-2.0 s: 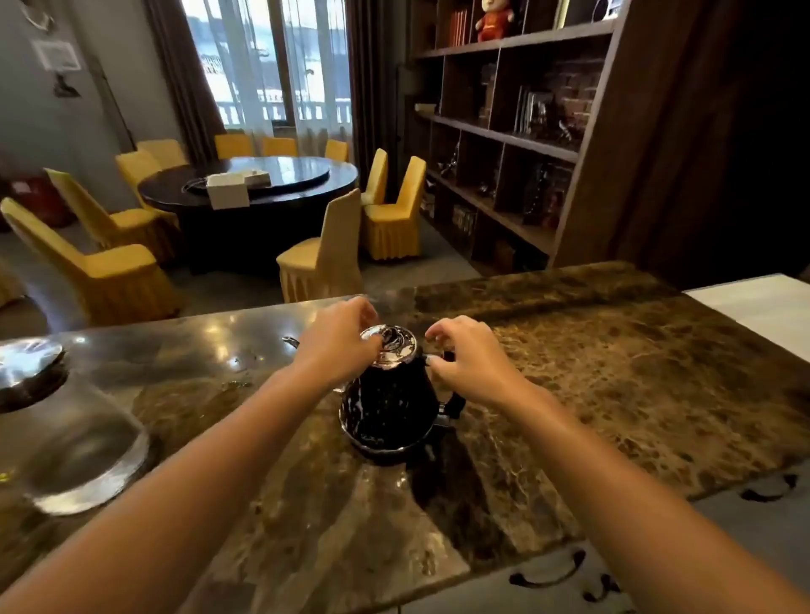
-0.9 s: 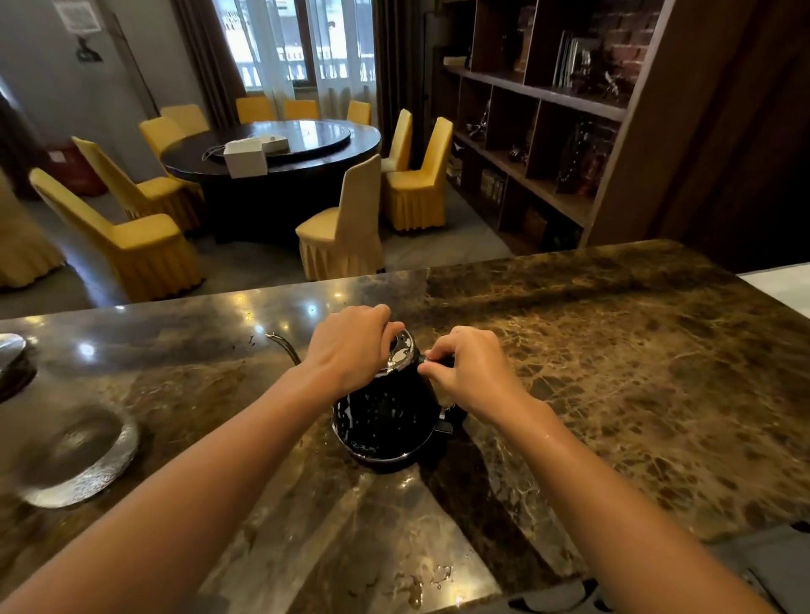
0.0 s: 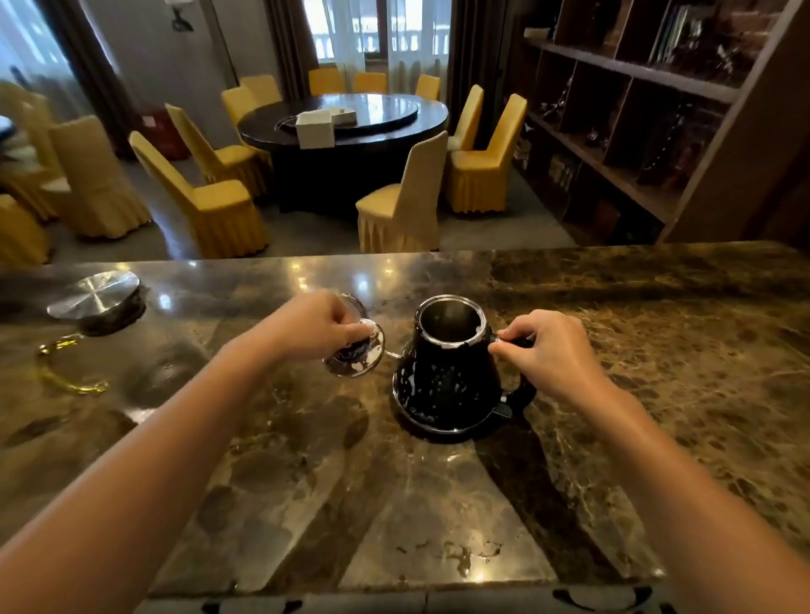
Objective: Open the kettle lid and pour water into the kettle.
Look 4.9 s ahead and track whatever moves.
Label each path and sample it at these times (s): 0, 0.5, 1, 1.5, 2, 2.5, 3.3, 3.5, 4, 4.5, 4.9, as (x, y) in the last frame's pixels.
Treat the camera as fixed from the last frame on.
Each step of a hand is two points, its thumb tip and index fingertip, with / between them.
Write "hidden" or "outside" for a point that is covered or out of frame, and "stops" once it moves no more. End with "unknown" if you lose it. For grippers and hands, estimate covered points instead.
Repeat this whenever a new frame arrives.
shiny metal kettle lid: (356, 351) (335, 426) (337, 432) (324, 433) stops
glass pitcher with steel lid and gold handle: (137, 352) (137, 352) (137, 352) (137, 352) (137, 352) (138, 352) (223, 330) (257, 338) (325, 319) (341, 304) (346, 288)
left hand: (373, 325)/(341, 345) (353, 405)/(325, 412) (348, 410)/(325, 409) (260, 368)/(246, 371) (63, 370)/(17, 309) (81, 335)/(58, 288) (206, 254)/(208, 186) (277, 268)/(316, 217) (418, 260)/(422, 215) (455, 280)/(465, 217) (451, 289)/(482, 216)
right hand: (490, 341)/(497, 337) (490, 342)/(497, 335) (491, 340)/(497, 339) (322, 323)/(331, 323) (97, 394)/(180, 312) (116, 399)/(178, 333) (207, 344)/(248, 322) (246, 348)/(291, 330) (335, 307)/(350, 321) (361, 289)/(358, 312) (359, 271)/(347, 289)

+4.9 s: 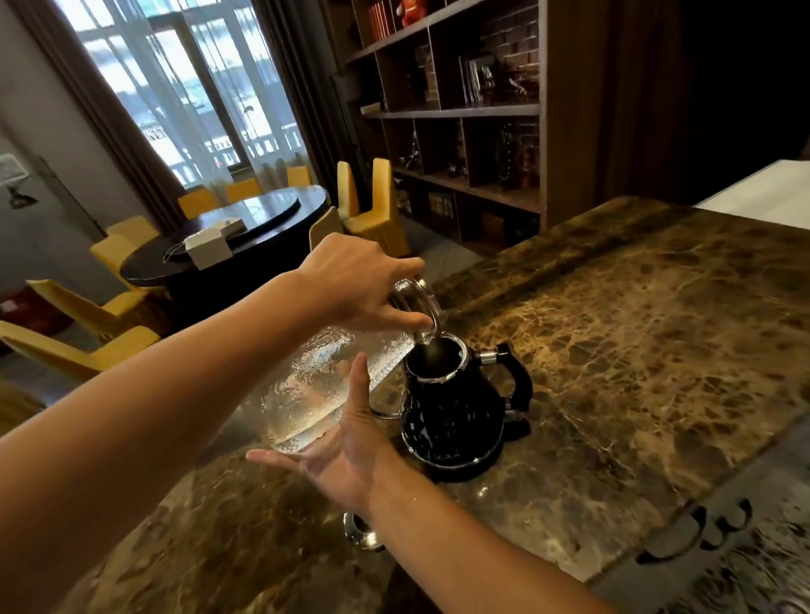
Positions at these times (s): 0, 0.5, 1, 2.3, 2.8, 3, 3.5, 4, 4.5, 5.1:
glass pitcher with steel lid and gold handle: (335, 367) (334, 361) (337, 353) (327, 345) (329, 340) (331, 336) (331, 328) (330, 320) (331, 317) (333, 306)
left hand: (434, 325)/(425, 257) (440, 333)/(444, 264) (445, 328)/(449, 259) (438, 326)/(446, 260) (439, 324)/(448, 258) (440, 323)/(448, 258) (437, 321)/(449, 255) (438, 312)/(446, 250) (437, 316)/(452, 253) (442, 316)/(450, 259)
right hand: (352, 343)/(333, 369) (350, 343)/(337, 372) (362, 341)/(333, 378) (351, 342)/(296, 422) unknown

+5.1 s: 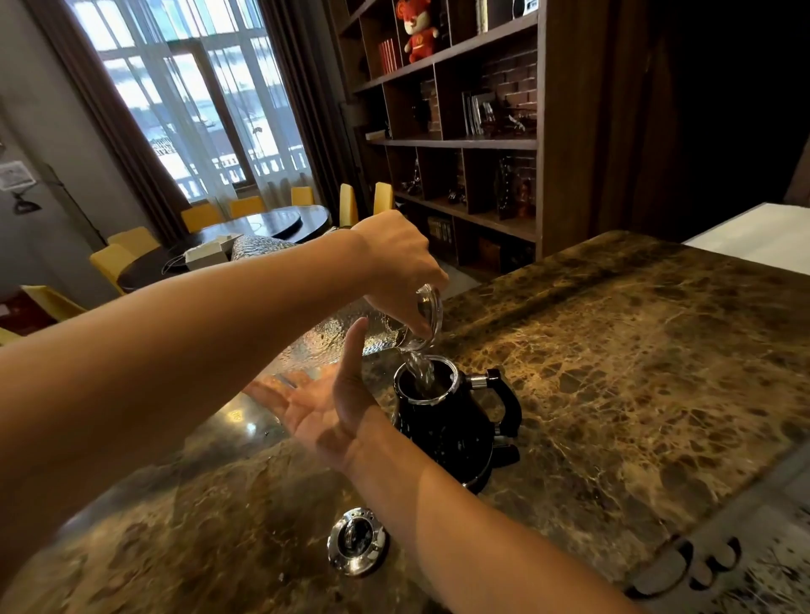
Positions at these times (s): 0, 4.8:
glass pitcher with steel lid and gold handle: (329, 325) (305, 269)
left hand: (434, 339)/(445, 285) (432, 357)/(437, 299)

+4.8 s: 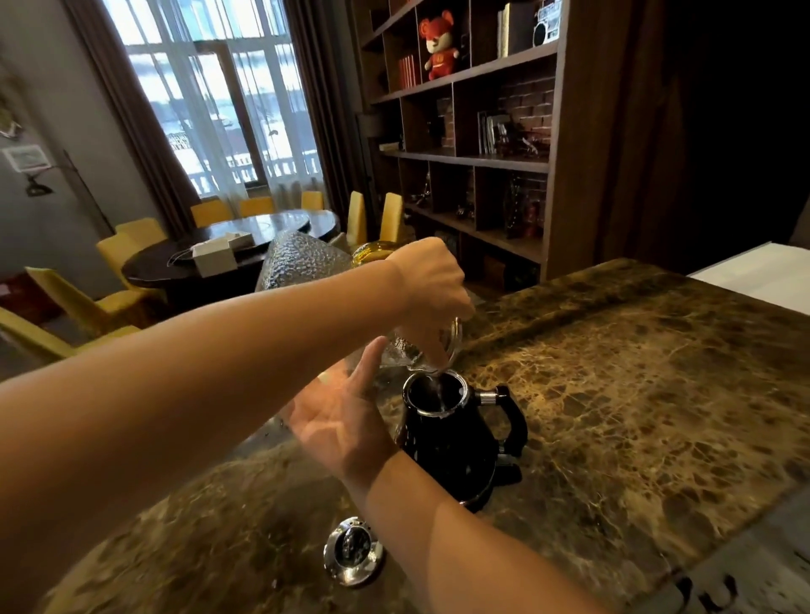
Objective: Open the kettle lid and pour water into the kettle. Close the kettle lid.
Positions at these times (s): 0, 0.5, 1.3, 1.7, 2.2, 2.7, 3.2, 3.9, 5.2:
shiny metal kettle lid: (353, 551) (353, 551) (353, 551) (353, 551) (353, 551) (353, 551) (353, 551) (348, 546) (434, 392)
glass pitcher with steel lid and gold handle: (327, 272) (296, 329) (267, 412) (209, 489) (90, 584) (82, 597) stops
left hand: (447, 369)/(454, 311) (436, 354)/(431, 293) (288, 343)/(262, 292) (204, 468)/(163, 397) (58, 581)/(1, 506) (52, 591)/outside (226, 579)/(217, 544) (364, 573)/(301, 563) (428, 523)/(376, 499)

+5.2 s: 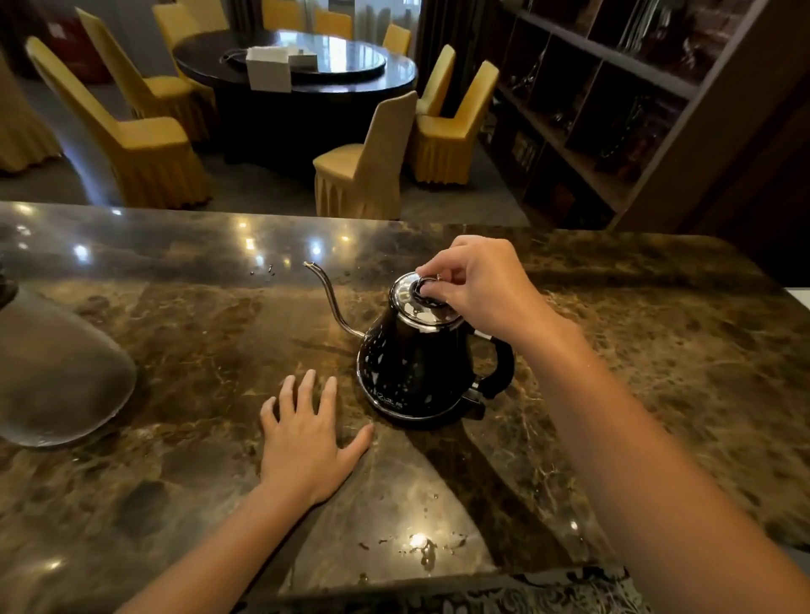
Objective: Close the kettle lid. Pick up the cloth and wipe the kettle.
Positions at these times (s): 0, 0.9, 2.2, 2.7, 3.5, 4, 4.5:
left hand: (369, 422)/(331, 379) (480, 512)/(459, 467) (772, 480)/(731, 440) (538, 562)/(491, 533) unknown
right hand: (421, 284)/(419, 269) (562, 449)/(562, 425) (780, 470)/(773, 457) (540, 520)/(518, 492) unknown

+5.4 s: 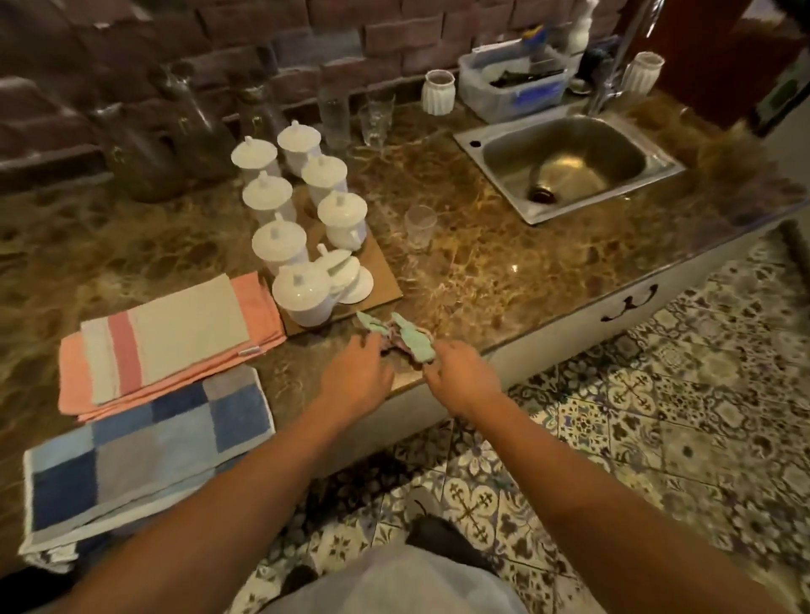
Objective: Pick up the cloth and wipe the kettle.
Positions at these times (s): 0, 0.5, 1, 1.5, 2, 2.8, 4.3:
pink and green cloth: (399, 337) (388, 345) (101, 598) hidden hidden hidden hidden
left hand: (391, 361)/(380, 338) (380, 357)/(371, 350) outside unknown
right hand: (425, 363)/(434, 353) (406, 336)/(401, 333) (159, 459)/(135, 491) unknown

